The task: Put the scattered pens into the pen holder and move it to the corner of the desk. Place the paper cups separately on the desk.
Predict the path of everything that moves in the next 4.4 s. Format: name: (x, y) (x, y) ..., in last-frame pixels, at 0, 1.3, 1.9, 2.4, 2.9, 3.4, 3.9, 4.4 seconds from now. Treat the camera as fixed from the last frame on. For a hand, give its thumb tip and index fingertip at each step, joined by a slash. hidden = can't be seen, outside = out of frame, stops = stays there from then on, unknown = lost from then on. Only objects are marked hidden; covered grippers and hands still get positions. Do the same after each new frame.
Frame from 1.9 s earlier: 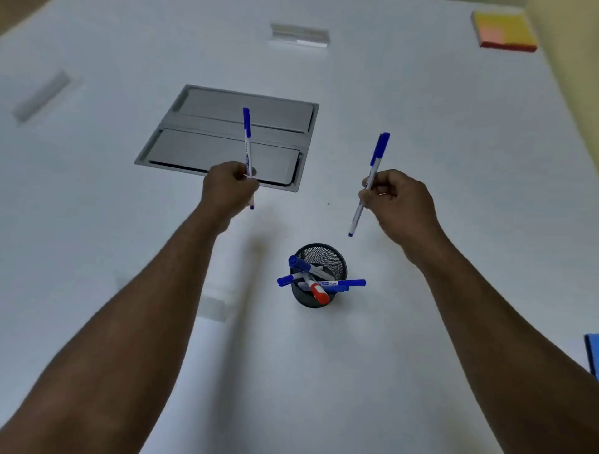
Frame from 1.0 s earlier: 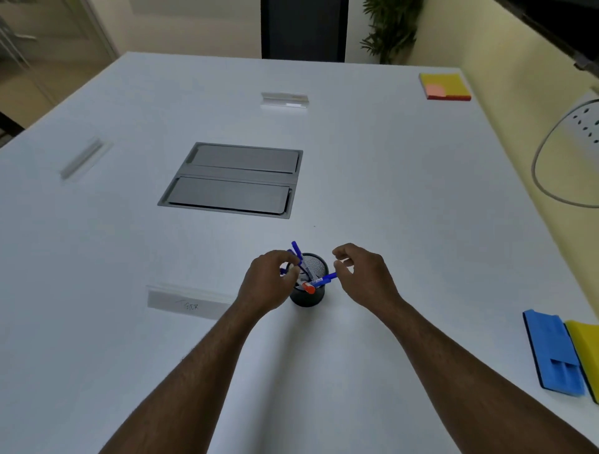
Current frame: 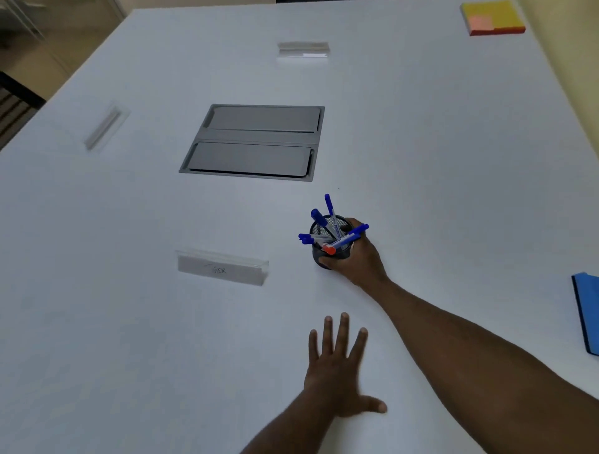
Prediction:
blue-capped white pen: (332, 215) outside outside outside outside outside outside hidden
blue-capped white pen: (347, 238) outside outside outside outside outside outside hidden
black mesh pen holder: (331, 242) outside outside outside stops
white paper cup: hidden outside outside outside outside (563, 438) (376, 381) (309, 356)
white paper cup: hidden outside outside outside outside (573, 449) (379, 391) (306, 363)
white paper cup: hidden outside outside outside outside outside (380, 399) (303, 369)
left hand: (387, 408)/(363, 327) (430, 440)/(418, 381) outside/(430, 394) outside/(442, 395) outside/(435, 399) outside/(493, 401) (414, 405)/(380, 364) (336, 390)/(302, 343)
right hand: (321, 258)/(335, 226) outside outside outside outside outside (439, 406)/(432, 405) (331, 369)/(327, 364)

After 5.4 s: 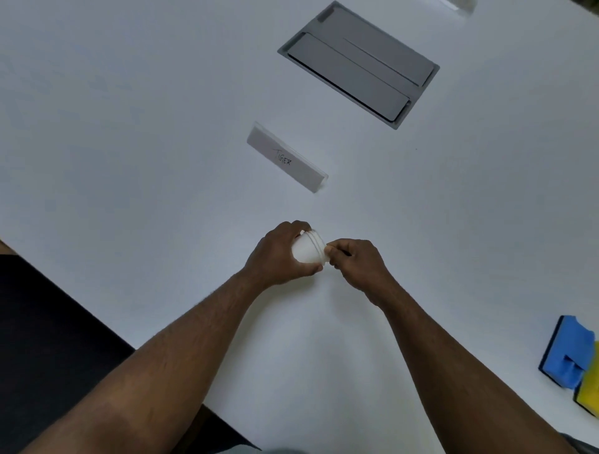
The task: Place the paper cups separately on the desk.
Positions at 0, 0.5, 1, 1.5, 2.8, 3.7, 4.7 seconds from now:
white paper cup: (310, 248) (363, 200) stops
white paper cup: (307, 249) (278, 237) (280, 242) (301, 274) hidden hidden outside
white paper cup: (304, 251) (276, 240) (277, 245) (299, 277) hidden hidden outside
left hand: (322, 268)/(310, 229) (299, 244)/(275, 216) (300, 248)/(274, 224) (331, 281)/(295, 245) unknown
right hand: (330, 246)/(323, 254) (370, 213)/(369, 211) (366, 212)/(373, 197) (329, 281)/(329, 274) unknown

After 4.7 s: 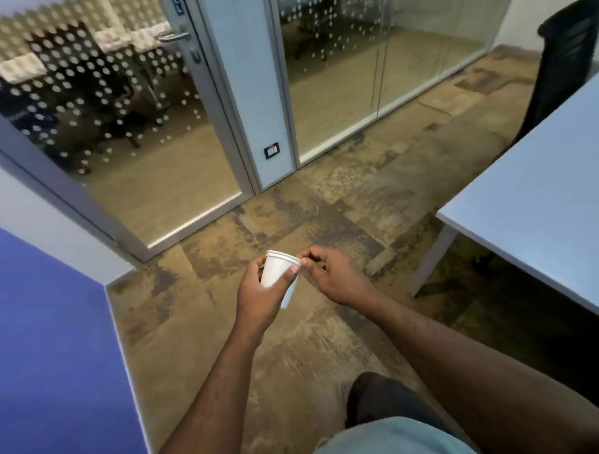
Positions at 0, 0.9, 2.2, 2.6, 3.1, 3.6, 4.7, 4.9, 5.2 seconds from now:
white paper cup: (279, 270) (369, 119) outside outside outside outside stops
white paper cup: (278, 272) (369, 111) outside outside outside outside outside outside outside
left hand: (299, 260)/(277, 252) (381, 108)/(373, 108) outside outside outside outside outside outside outside
right hand: (304, 255)/(300, 260) (384, 110)/(381, 115) outside outside outside outside outside outside outside

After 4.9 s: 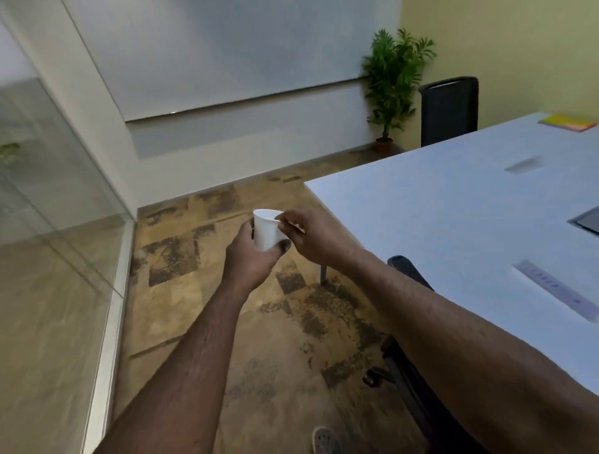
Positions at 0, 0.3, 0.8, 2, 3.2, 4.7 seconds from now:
white paper cup: (269, 229) (252, 230) (240, 199) (268, 133) (370, 127) (499, 158)
left hand: (288, 238)/(262, 217) (266, 234)/(250, 223) (251, 203)/(240, 198) (271, 136)/(270, 133) (365, 130)/(376, 130) (416, 165)/(451, 164)
right hand: (282, 222)/(277, 218) (259, 224)/(256, 221) (246, 198)/(245, 197) (271, 132)/(273, 134) (367, 125)/(370, 129) (484, 161)/(496, 163)

